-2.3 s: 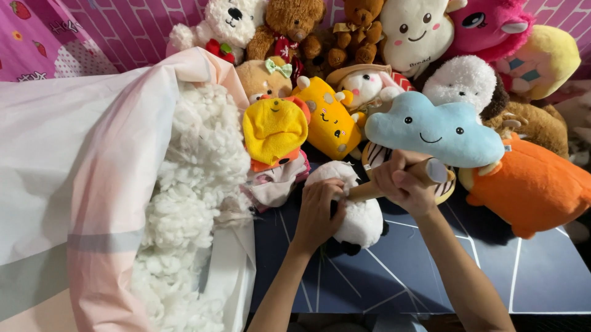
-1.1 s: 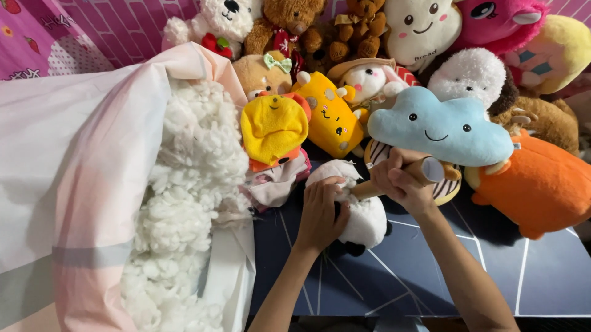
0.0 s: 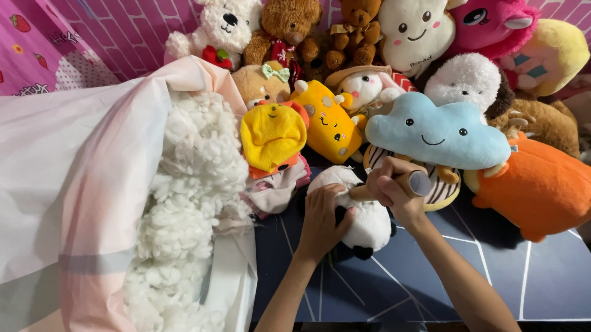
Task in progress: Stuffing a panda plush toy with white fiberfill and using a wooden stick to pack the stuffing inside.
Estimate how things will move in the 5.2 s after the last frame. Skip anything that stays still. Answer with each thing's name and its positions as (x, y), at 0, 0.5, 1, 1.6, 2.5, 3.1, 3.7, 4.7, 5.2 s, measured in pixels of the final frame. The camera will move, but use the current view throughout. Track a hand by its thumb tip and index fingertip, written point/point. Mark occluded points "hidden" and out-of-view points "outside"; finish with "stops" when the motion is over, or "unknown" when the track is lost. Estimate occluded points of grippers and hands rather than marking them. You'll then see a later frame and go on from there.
black and white panda plush: (353, 212) (357, 215) (365, 219) (363, 219) (364, 216) (362, 218) (343, 207) stops
brown stuffing stick: (390, 187) (406, 204) (407, 191) (395, 209) (461, 196) (416, 195) (397, 194) (380, 190) (382, 191)
left hand: (354, 207)/(346, 190) (356, 213)/(338, 173) (366, 226)/(341, 190) (363, 239)/(345, 184) (363, 218)/(344, 190) (365, 217)/(351, 193) (345, 204)/(329, 189) (349, 205)/(331, 187) (349, 208)/(329, 189)
right hand: (379, 174)/(387, 197) (402, 194)/(406, 212) (408, 177)/(413, 194) (395, 205)/(405, 216) (490, 190)/(482, 204) (423, 186)/(421, 200) (407, 187)/(405, 201) (383, 184)/(384, 200) (394, 184)/(392, 199)

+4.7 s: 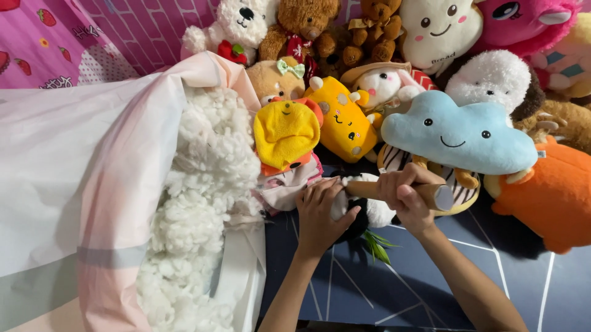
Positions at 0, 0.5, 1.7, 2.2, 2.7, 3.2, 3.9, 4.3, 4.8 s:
brown stuffing stick: (397, 192) (399, 192) (439, 188) (402, 192) (397, 190) (392, 184) (405, 190) (385, 199) (436, 187)
right hand: (400, 186)/(401, 201) (412, 186)/(409, 202) (472, 181)/(461, 193) (414, 181)/(410, 197) (416, 178)/(409, 193) (408, 169)/(403, 182) (424, 176)/(416, 190) (390, 192)/(387, 202) (471, 170)/(462, 188)

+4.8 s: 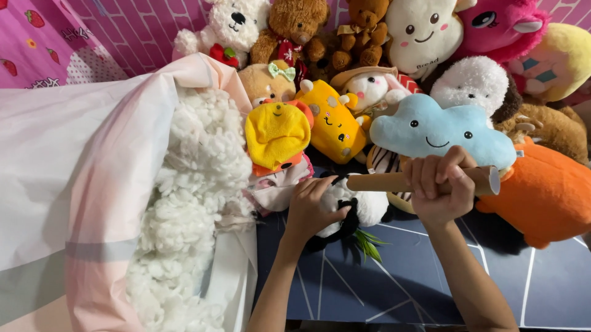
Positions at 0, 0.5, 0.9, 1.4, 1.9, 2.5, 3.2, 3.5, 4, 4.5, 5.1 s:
brown stuffing stick: (421, 182) (379, 193) (393, 189) (393, 188) (386, 187) (400, 185) (388, 192) (412, 193) (387, 192) stops
right hand: (453, 165)/(445, 183) (391, 187)/(388, 197) (416, 175)/(409, 188) (404, 173)/(400, 190) (392, 175)/(388, 190) (420, 171)/(412, 187) (393, 187)/(391, 198) (438, 186)/(425, 200) (391, 183)/(386, 198) (411, 183)/(402, 197) (401, 182)/(394, 197)

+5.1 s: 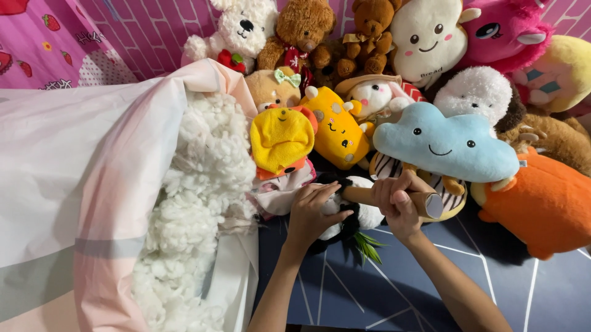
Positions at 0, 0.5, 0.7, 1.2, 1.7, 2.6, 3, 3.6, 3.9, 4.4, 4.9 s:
brown stuffing stick: (392, 199) (392, 198) (392, 198) (392, 198) (436, 198) (441, 195) (397, 197) (428, 199) (396, 200) (414, 204) (382, 199)
right hand: (401, 191)/(394, 205) (403, 188)/(398, 203) (402, 188)/(397, 203) (401, 188)/(396, 203) (464, 192)/(453, 205) (482, 185)/(467, 198) (411, 183)/(404, 199) (451, 189)/(446, 203) (409, 192)/(403, 205) (438, 199)/(426, 212) (390, 191)/(386, 203)

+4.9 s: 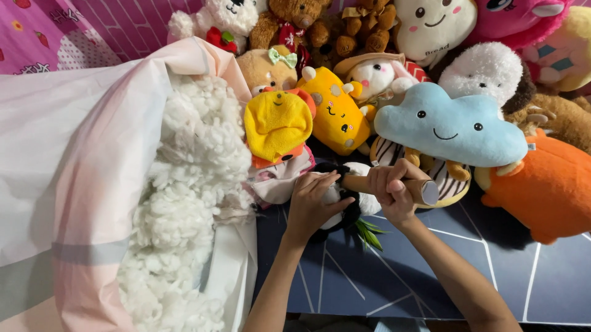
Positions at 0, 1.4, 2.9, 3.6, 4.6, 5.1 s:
brown stuffing stick: (388, 187) (406, 193) (398, 188) (423, 180) (445, 181) (441, 222)
left hand: (355, 198)/(340, 172) (352, 201)/(336, 171) (354, 202)/(337, 167) (355, 203)/(336, 166) (316, 205)/(306, 177) (300, 226)/(286, 199)
right hand: (396, 179)/(392, 190) (431, 186)/(418, 199) (430, 176)/(418, 189) (468, 165)/(454, 178) (477, 158)/(465, 179) (410, 222)/(418, 229)

